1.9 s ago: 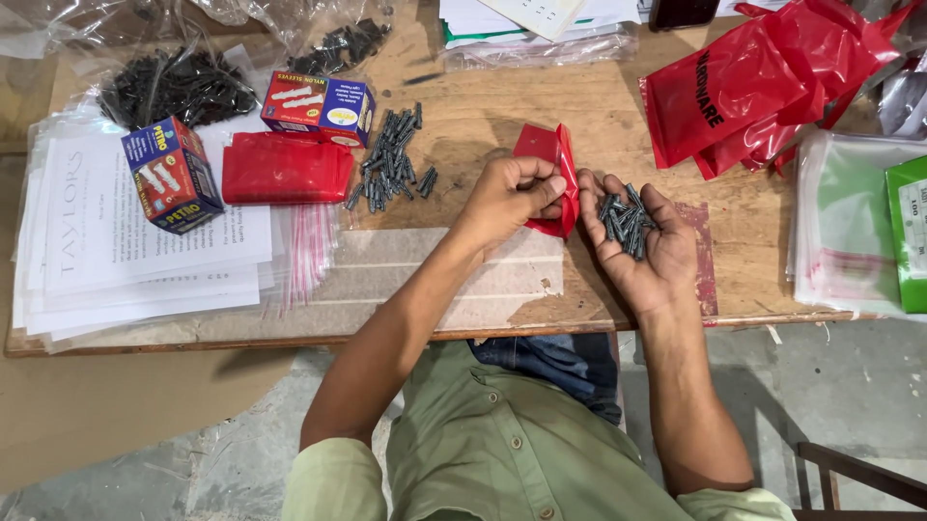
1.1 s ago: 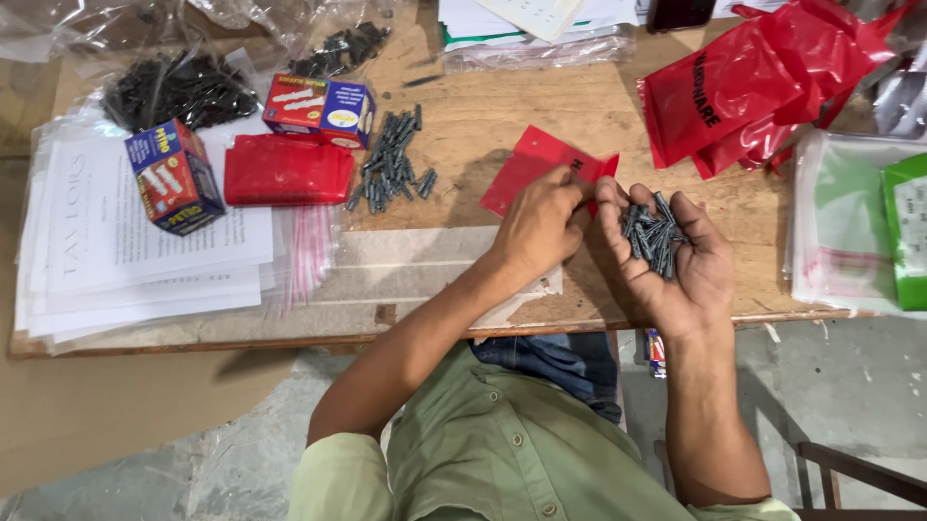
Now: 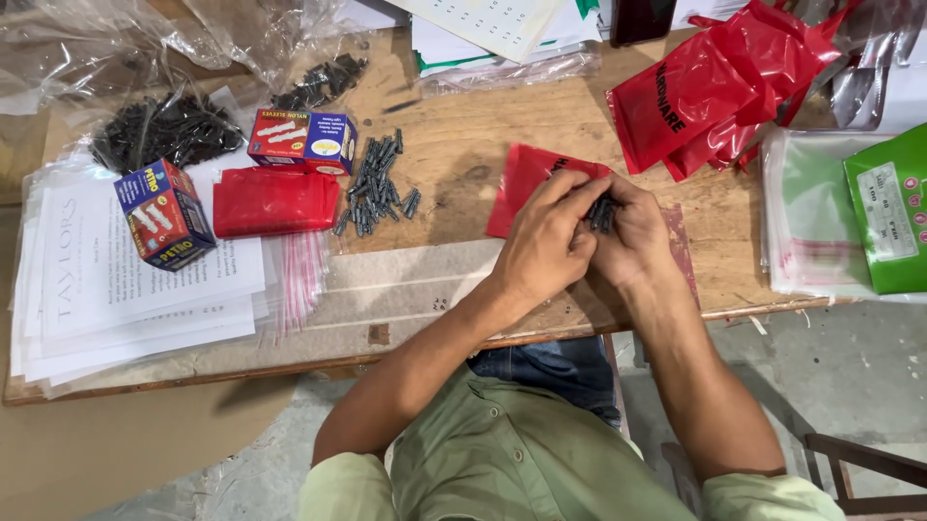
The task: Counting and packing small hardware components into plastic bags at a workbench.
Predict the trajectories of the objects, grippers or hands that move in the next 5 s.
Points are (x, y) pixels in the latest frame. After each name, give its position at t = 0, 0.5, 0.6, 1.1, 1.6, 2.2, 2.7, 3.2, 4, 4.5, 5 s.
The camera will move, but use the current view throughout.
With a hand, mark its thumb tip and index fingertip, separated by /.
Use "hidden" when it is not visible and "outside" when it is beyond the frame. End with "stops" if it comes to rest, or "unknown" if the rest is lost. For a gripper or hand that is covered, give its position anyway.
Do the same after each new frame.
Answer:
red plastic hardware bag: (539, 185) (575, 171) (569, 168) (573, 163) (664, 98) (643, 125) stops
red plastic hardware bag: (277, 201) (277, 201) (277, 201) (277, 201) (277, 201) (254, 222) (256, 218) (252, 219) (491, 252) (484, 247) (505, 249)
left hand: (580, 231)/(606, 178) (572, 203)/(566, 142) (562, 200)/(555, 138) (569, 175)/(560, 125) (510, 241)/(500, 203) (286, 220)/(248, 202) (265, 225)/(258, 218) (225, 234)/(225, 236) (475, 239)/(452, 206) (460, 242)/(404, 219) (471, 245)/(458, 227)
right hand: (610, 178)/(594, 175) (580, 144)/(562, 146) (577, 141)/(556, 148) (567, 214)/(572, 164) (642, 165)/(638, 140) (540, 213)/(535, 206) (539, 216)/(540, 211) (519, 214)/(522, 184) (516, 225)/(517, 206) (517, 252)/(519, 247) (536, 239)/(549, 229)

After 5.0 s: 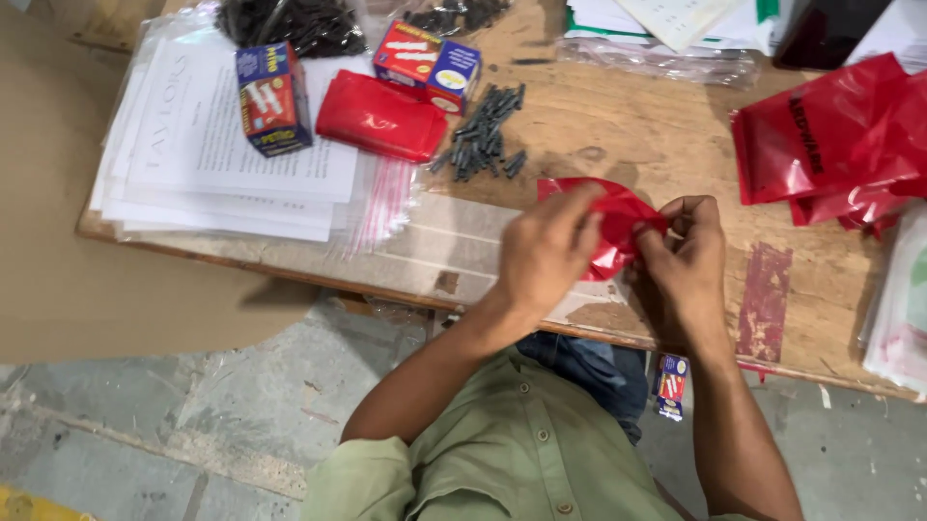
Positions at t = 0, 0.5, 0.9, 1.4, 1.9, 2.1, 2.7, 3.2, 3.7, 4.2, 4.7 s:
red plastic hardware bag: (608, 226) (605, 236) (631, 230) stops
handful of grey wall plugs: hidden hidden hidden hidden (491, 228) (459, 231) (446, 238) (470, 232) (500, 228) (497, 230) (486, 236)
left hand: (591, 208)/(588, 185) (599, 258)/(579, 231) (493, 179)/(503, 166) (509, 180)/(522, 164) (460, 204)/(487, 194) (419, 213)/(456, 195) (403, 222)/(443, 201) (421, 213)/(466, 188) (457, 211)/(499, 180) (453, 212)/(496, 184) (457, 220)/(485, 192)
right hand: (650, 224)/(667, 218) (540, 178)/(507, 154) (554, 191)/(555, 171) (561, 190)/(563, 172) (498, 211)/(503, 181) (507, 200)/(518, 182) (493, 176)/(483, 156) (534, 174)/(546, 190) (548, 202)/(538, 202) (533, 202)/(526, 205) (525, 163)/(525, 154)

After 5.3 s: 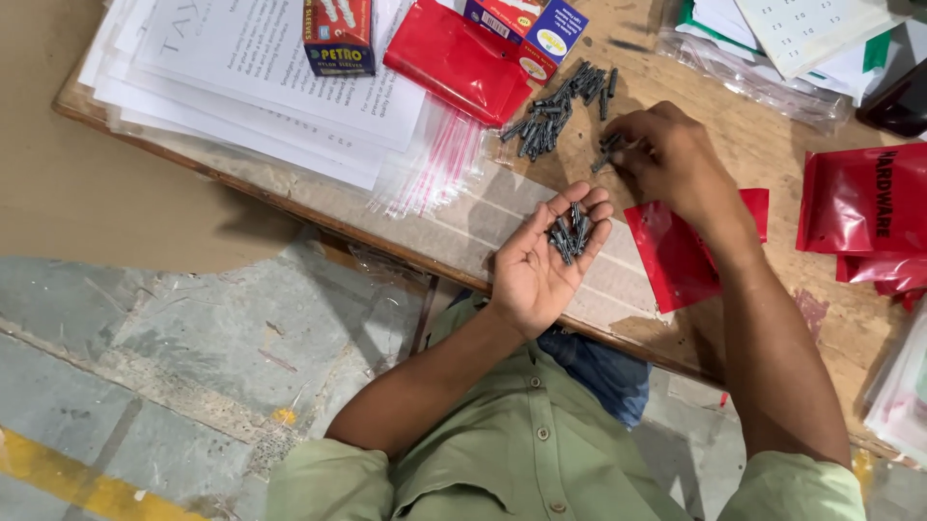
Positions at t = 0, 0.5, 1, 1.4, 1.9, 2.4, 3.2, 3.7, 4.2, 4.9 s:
handful of grey wall plugs: (569, 233) (574, 235) (578, 232) (579, 232) (581, 233) (602, 227) (591, 230) (580, 243) stops
small bunch of grey wall plugs: (608, 149) (616, 156) (619, 152) (620, 159) (644, 174) (671, 190) hidden hidden hidden hidden
left hand: (538, 205)/(582, 187) (543, 205)/(588, 190) (546, 203)/(591, 188) (546, 204)/(593, 188) (549, 204)/(592, 189) (562, 197)/(608, 176) (558, 197)/(592, 177) (547, 208)/(585, 196) (550, 210)/(591, 200) (552, 210)/(594, 198)
right hand: (617, 160)/(610, 134) (633, 121)/(632, 101) (642, 135)/(640, 120) (632, 175)/(610, 136) (642, 164)/(654, 155) (716, 169)/(671, 172) (727, 181)/(647, 167) (629, 108)/(627, 92) (600, 125)/(595, 104) (614, 151)/(608, 121)

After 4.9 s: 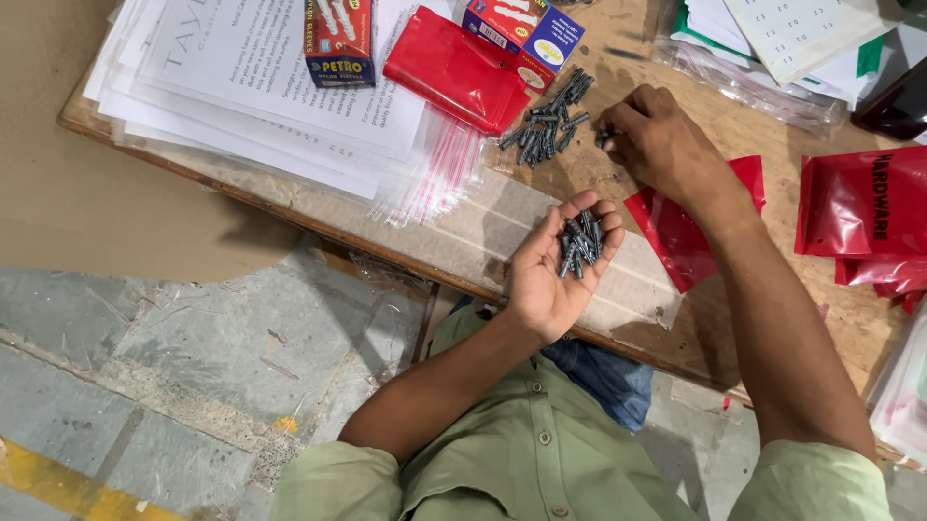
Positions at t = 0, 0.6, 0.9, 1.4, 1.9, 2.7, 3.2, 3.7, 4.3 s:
handful of grey wall plugs: (581, 243) (581, 241) (582, 242) (594, 226) (599, 233) (601, 230) (609, 230) (666, 226) hidden
small bunch of grey wall plugs: (604, 135) (606, 134) (606, 133) (678, 174) (697, 186) (698, 122) (727, 172) hidden hidden
left hand: (549, 209)/(590, 197) (549, 208)/(591, 197) (553, 207)/(594, 197) (566, 196)/(602, 175) (573, 200)/(609, 183) (576, 200)/(614, 182) (583, 196)/(623, 178) (640, 190)/(679, 174) (888, 200)/(919, 165)
right hand: (609, 152)/(603, 122) (583, 126)/(589, 103) (614, 138)/(635, 121) (691, 166)/(675, 181) (713, 176)/(696, 174) (716, 99)/(696, 114) (825, 161)/(738, 146) (835, 219)/(748, 193) (814, 227)/(798, 197)

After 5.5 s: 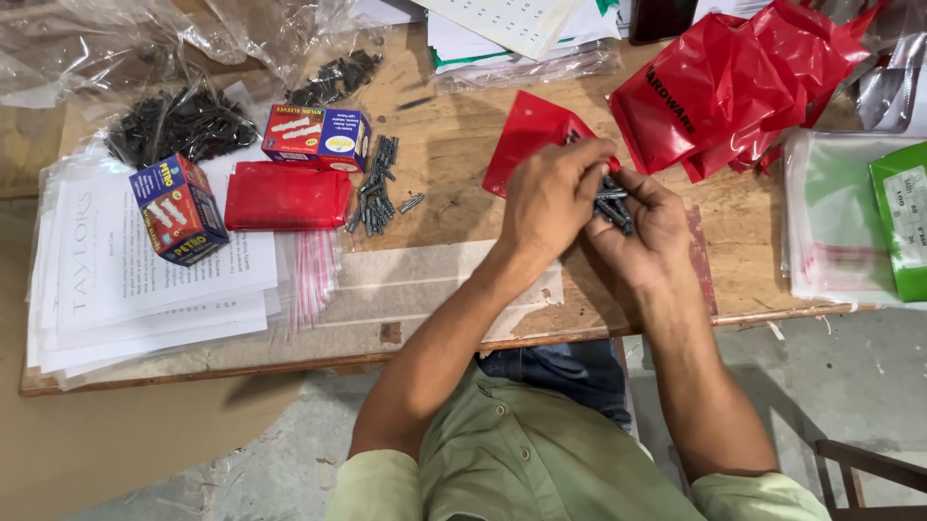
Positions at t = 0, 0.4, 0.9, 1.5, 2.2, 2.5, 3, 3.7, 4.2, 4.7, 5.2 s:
red plastic hardware bag: (539, 142) (563, 123) (558, 115) (591, 138) (675, 92) (654, 118) (625, 125) stops
handful of grey wall plugs: (613, 203) (616, 184) (601, 163) hidden hidden hidden hidden hidden hidden hidden hidden
small bunch of grey wall plugs: hidden hidden hidden hidden hidden hidden (338, 237) (424, 253) (430, 265) (413, 269) (425, 271)
left hand: (603, 167)/(608, 146) (610, 169)/(625, 144) (593, 154)/(609, 134) (582, 134)/(593, 111) (535, 206)/(541, 185) (507, 268)/(511, 252) (365, 255)/(350, 238) (422, 271)/(419, 246) (428, 272)/(420, 258) (413, 272)/(398, 254) (431, 282)/(421, 253)
right hand: (635, 174)/(610, 164) (628, 159)/(607, 146) (637, 101)/(578, 125) (612, 145)/(602, 143) (603, 135)/(609, 100) (583, 153)/(585, 139) (417, 232)/(408, 225) (460, 220)/(452, 213) (465, 231)/(459, 213) (477, 257)/(476, 239) (481, 241)/(479, 228)

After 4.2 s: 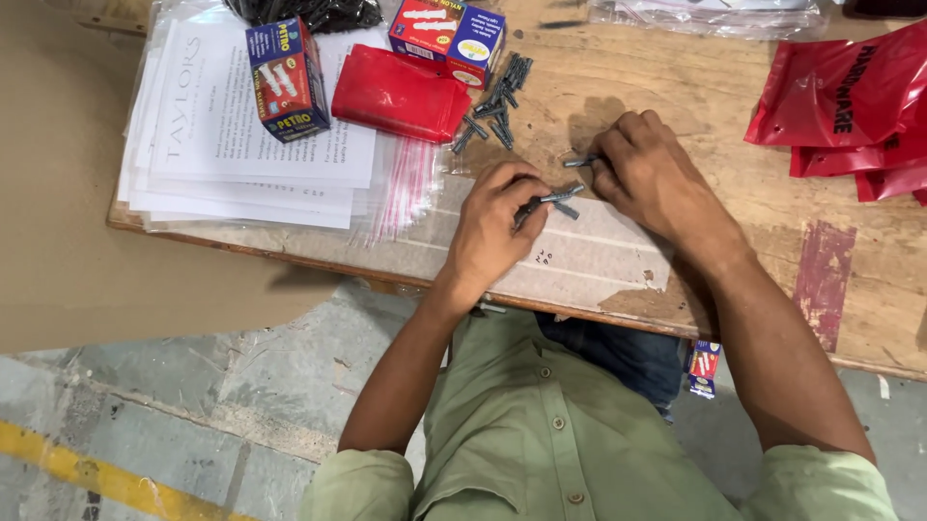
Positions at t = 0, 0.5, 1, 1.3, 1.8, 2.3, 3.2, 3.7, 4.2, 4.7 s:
small bunch of grey wall plugs: (553, 200) (537, 198) (547, 205) (545, 207) (541, 194) (548, 192) hidden hidden hidden (597, 208)
left hand: (548, 206)/(545, 188) (532, 202)/(523, 177) (546, 218)/(548, 183) (563, 229)/(566, 194) (563, 231)/(547, 178) (558, 225)/(541, 163) (449, 184)/(447, 156) (449, 188)/(444, 163) stops
right hand: (599, 171)/(598, 149) (611, 204)/(611, 184) (621, 188)/(621, 172) (622, 189)/(622, 172) (625, 190)/(623, 171) (595, 222)/(596, 168) (497, 180)/(487, 153) (516, 192)/(506, 175) (515, 154)/(506, 136) (515, 151)/(512, 139)

